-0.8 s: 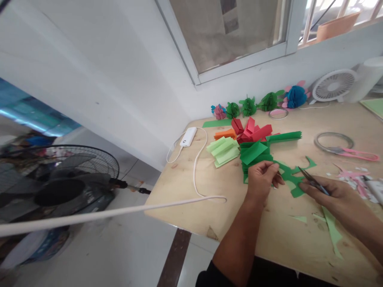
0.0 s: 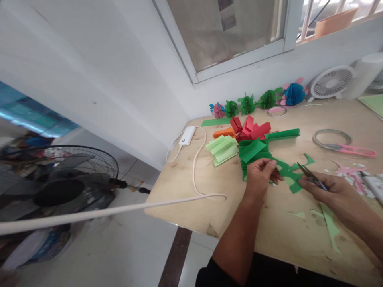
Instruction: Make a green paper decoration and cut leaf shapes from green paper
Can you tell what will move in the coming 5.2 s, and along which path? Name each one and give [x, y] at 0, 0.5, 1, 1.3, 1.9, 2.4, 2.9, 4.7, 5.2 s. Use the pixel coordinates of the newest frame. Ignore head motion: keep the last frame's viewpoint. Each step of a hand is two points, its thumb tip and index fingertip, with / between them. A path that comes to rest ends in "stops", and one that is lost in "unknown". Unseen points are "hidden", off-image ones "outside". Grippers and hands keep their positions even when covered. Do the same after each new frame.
thread snips with blue handle: [312, 177] [313, 177] [315, 176] [317, 175] [318, 174] [318, 174] [319, 173] stops
left hand: [279, 159]/[275, 168] [279, 160]/[276, 168] [281, 159]/[278, 168] [289, 166]/[285, 172] [294, 171]/[290, 182] stops
right hand: [297, 186]/[298, 187] [298, 186]/[299, 186] [301, 186]/[298, 182] [301, 183]/[304, 187] [300, 182]/[304, 185] [302, 182]/[317, 192] [301, 182]/[322, 193] [303, 181]/[309, 187] [303, 181]/[312, 190]

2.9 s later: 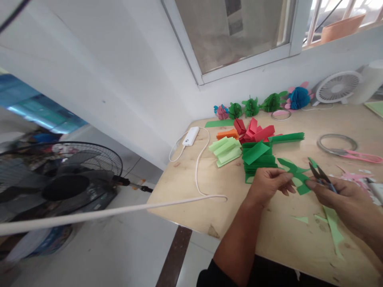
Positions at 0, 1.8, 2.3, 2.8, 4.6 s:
green paper leaf cutout: [297, 175] [299, 174] [299, 174] [298, 175] [312, 192]
left hand: [297, 174]/[293, 185] [298, 174]/[295, 184] [299, 175]/[295, 184] [299, 175]/[295, 183] [309, 192]/[306, 200]
right hand: [305, 186]/[326, 198] [306, 185]/[313, 192] stops

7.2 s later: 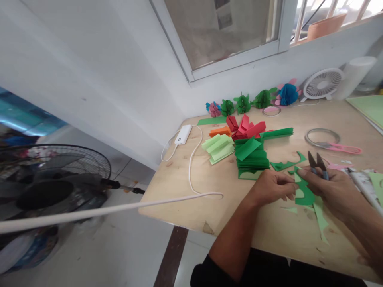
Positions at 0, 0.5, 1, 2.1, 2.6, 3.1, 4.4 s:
green paper leaf cutout: [303, 189] [303, 188] [303, 187] [303, 187] [303, 186] [290, 172] [288, 166]
left hand: [301, 188]/[298, 194] [303, 189]/[298, 194] [301, 188]/[296, 193] [303, 187]/[297, 194] [304, 187]/[297, 192] [290, 172]/[287, 179] [288, 166]/[283, 174]
right hand: [295, 173]/[315, 182] [294, 174]/[314, 181] [295, 170]/[314, 181] [295, 170]/[305, 178] [295, 170]/[309, 180] [298, 170]/[296, 172] [293, 174]/[296, 178]

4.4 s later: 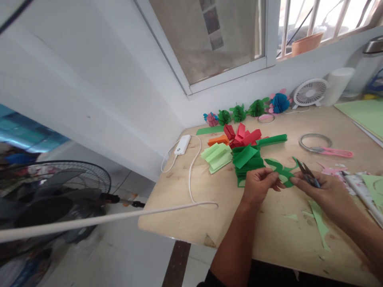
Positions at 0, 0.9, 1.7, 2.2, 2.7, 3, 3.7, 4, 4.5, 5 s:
thread snips with blue handle: [309, 175] hidden [323, 182] [322, 179] [320, 179] [319, 178] [316, 175] [313, 175] [317, 171] [322, 170]
green paper leaf cutout: [283, 172] [283, 172] [280, 175] [270, 186] [264, 193] [264, 193] [288, 176] [287, 176] [293, 170] [308, 164]
left hand: [282, 172]/[279, 180] [281, 171]/[279, 178] [277, 174]/[275, 178] [263, 182]/[267, 185] [257, 190]/[262, 191] [258, 191]/[264, 192] [289, 179]/[284, 184] [288, 178]/[284, 184] [294, 181]/[292, 180] [293, 185]/[294, 180]

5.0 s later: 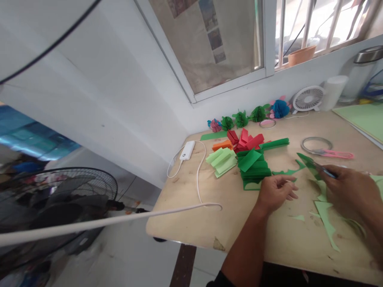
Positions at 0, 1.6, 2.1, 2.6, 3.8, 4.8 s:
thread snips with blue handle: [324, 171] outside outside outside outside outside
green paper leaf cutout: [310, 165] [371, 161] outside outside outside outside
jagged dark green paper scrap: [288, 171] [300, 171] [321, 167] [366, 175] [368, 163] [366, 171]
long light green paper scrap: [327, 222] [327, 222] [327, 222] [342, 234] hidden hidden
left hand: [297, 185]/[298, 181] [341, 198]/[313, 172] [328, 183]/[307, 164] [376, 226]/[345, 183] [359, 188]/[342, 157] [336, 185]/[311, 166]
right hand: [317, 169]/[317, 172] [381, 162]/[379, 156] outside outside outside outside

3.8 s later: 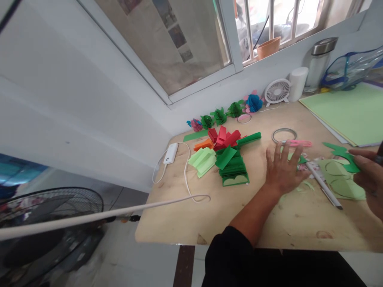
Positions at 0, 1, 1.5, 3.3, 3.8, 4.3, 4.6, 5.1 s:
thread snips with blue handle: [380, 153] [370, 152] [370, 157] hidden [323, 160] [312, 161] [306, 163] [299, 165]
green paper leaf cutout: [344, 155] [334, 156] [337, 157] hidden [300, 167] [285, 165] [280, 166] [275, 173]
green paper rectangle: [226, 157] [226, 157] [226, 157] [226, 157] [226, 157] [233, 151] [261, 168] [268, 171]
jagged dark green paper scrap: [299, 161] [292, 170] [274, 170] [274, 170] [274, 170] [274, 170] hidden hidden
left hand: [313, 173]/[301, 147] [295, 173]/[277, 158] [290, 190]/[289, 182] [259, 166]/[260, 165] [218, 149]/[217, 147] [234, 155]/[233, 156] [264, 165]/[259, 167] [269, 173]/[261, 162]
right hand: [346, 159]/[353, 151] [338, 160]/[346, 153] [340, 162]/[346, 153] unknown

